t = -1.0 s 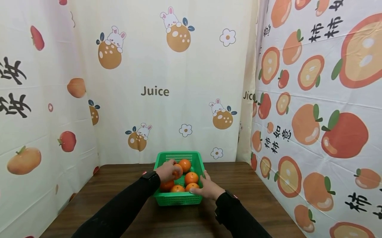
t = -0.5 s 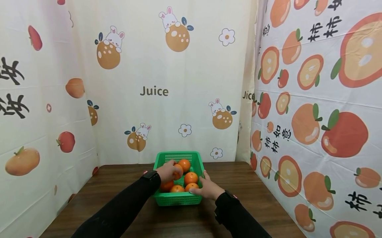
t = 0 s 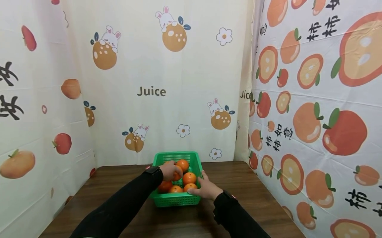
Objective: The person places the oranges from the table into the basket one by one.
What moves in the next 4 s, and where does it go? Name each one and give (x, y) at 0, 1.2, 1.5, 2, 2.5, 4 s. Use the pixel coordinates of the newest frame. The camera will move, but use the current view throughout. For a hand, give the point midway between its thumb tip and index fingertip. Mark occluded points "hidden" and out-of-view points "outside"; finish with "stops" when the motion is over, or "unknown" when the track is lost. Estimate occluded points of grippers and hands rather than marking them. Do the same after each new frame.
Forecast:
left hand: (178, 178) (178, 184) (174, 181) (166, 175) (166, 176) (166, 184)

